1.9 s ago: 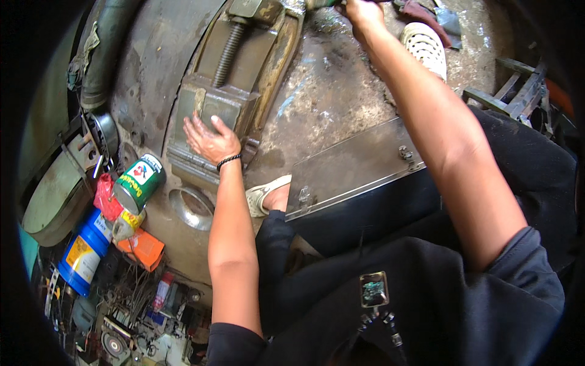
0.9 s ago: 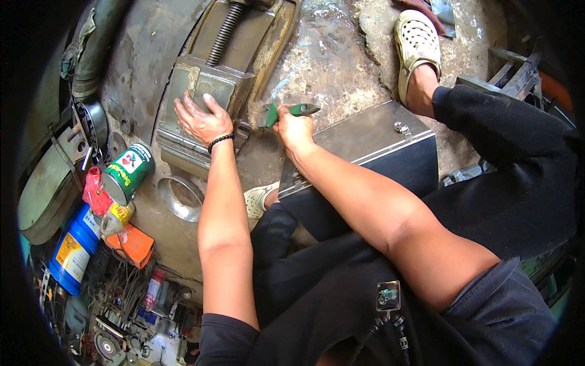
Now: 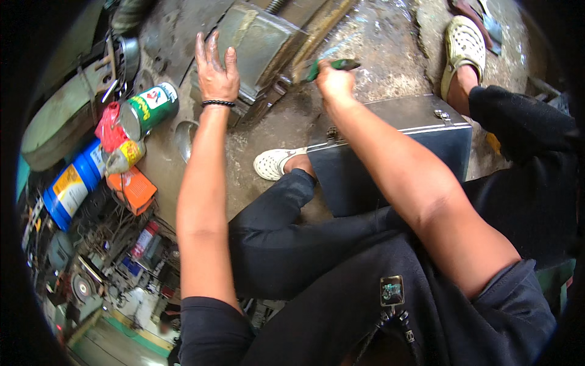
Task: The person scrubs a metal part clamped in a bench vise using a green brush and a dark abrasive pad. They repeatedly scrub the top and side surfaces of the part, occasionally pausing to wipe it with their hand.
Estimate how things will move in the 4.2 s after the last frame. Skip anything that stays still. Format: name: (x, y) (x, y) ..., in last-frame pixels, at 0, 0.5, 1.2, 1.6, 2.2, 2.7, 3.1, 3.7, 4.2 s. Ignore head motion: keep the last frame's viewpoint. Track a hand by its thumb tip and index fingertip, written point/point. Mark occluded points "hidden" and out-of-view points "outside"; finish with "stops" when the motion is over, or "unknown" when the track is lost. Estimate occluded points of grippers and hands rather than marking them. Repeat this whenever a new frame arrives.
green-handled brush: (324, 67) (333, 92) (198, 133) (288, 146) (204, 154) (198, 147) (198, 141) stops
dark abrasive sheet: (492, 32) (492, 32) (492, 32) (492, 32) (492, 32) (492, 32) (492, 32) (492, 32) (458, 8)
left hand: (234, 49)/(217, 33) (166, 152)/(158, 147) (230, 194)/(228, 189) (240, 197)/(238, 193) (240, 194)/(238, 190) (234, 179)/(233, 174) (213, 181)/(209, 176) (193, 92)/(185, 87) (220, 110)/(212, 106)
right hand: (321, 61)/(324, 66) (330, 94)/(331, 87) (205, 129)/(204, 112) (282, 135)/(282, 131) (215, 145)/(211, 141) (188, 131)/(193, 119) outside (460, 18)/(475, 6) (468, 25)/(470, 7)

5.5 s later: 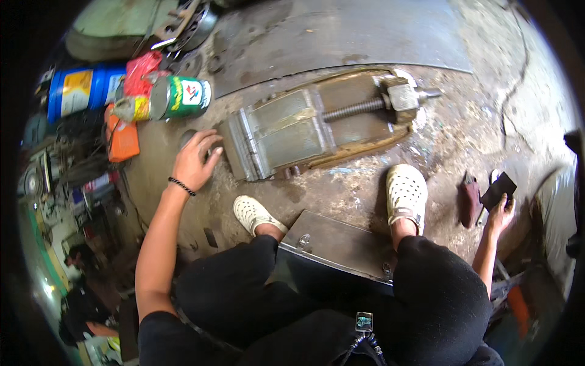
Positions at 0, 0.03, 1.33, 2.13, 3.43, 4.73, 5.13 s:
dark abrasive sheet: (498, 190) (497, 184) hidden (190, 135) (367, 133) (372, 129) (374, 133)
left hand: (221, 147)/(221, 135) (222, 150)/(222, 139) (194, 154)/(195, 148) (184, 143)/(182, 133) (264, 130)/(248, 120) stops
right hand: (503, 194)/(509, 197) (503, 187)/(508, 187) (379, 132)/(376, 117) (373, 132)/(373, 119) (365, 158)/(360, 129) (373, 158)/(370, 122) (371, 157)/(368, 123)

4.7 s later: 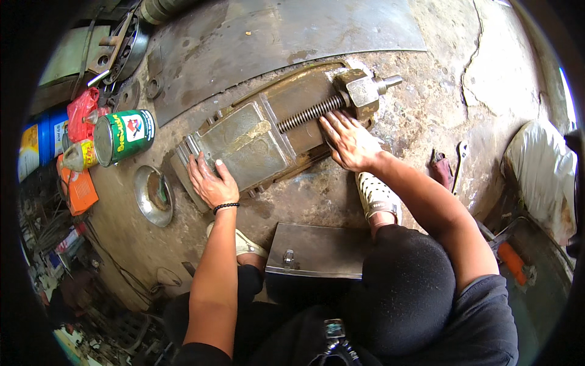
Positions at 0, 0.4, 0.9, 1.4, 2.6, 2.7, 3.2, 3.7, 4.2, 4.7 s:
dark abrasive sheet: (331, 131) (335, 134) (326, 134) (330, 130) (334, 136) (333, 135) (315, 141) (310, 141) (315, 138) (307, 136)
right hand: (337, 160)/(328, 124) (336, 160)/(326, 126) (332, 164)/(322, 130) (335, 155)/(325, 120) (341, 155)/(331, 124) (342, 155)/(331, 124) (324, 159)/(310, 133) (317, 159)/(303, 134) (321, 156)/(305, 135) (316, 158)/(299, 135)

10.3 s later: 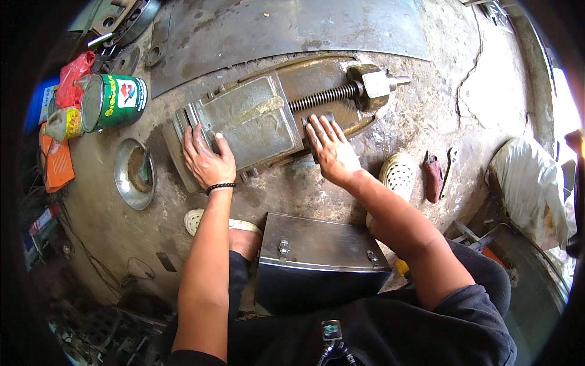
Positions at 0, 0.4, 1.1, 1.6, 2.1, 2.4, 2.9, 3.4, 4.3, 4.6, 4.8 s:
dark abrasive sheet: (318, 128) (326, 115) (340, 115) (340, 117) (335, 125) (338, 117) (341, 121) (339, 128) (317, 128) (318, 127) (316, 132)
right hand: (319, 145)/(307, 118) (327, 142)/(318, 113) (341, 139)/(333, 111) (341, 142)/(335, 111) (338, 146)/(331, 114) (340, 142)/(333, 111) (344, 143)/(337, 112) (343, 145)/(337, 115) (333, 146)/(314, 123) (336, 145)/(318, 123) (328, 147)/(314, 124)

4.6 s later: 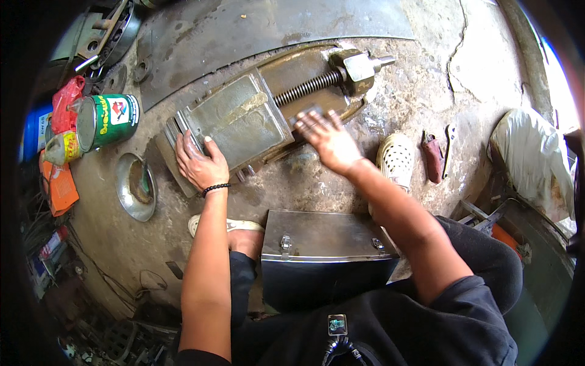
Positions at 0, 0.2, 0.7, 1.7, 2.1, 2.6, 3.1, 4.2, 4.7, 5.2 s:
dark abrasive sheet: (308, 119) (307, 124) (334, 107) (306, 122) (327, 107) (309, 118) (298, 112) (321, 103) (332, 100) (306, 112)
right hand: (328, 135)/(307, 114) (320, 137)/(304, 116) (330, 131)/(318, 108) (323, 139)/(301, 123) (324, 134)/(305, 114) (322, 130)/(299, 109) (310, 126)/(293, 107) (318, 117)/(307, 97) (320, 118)/(309, 98) (316, 136)/(299, 114)

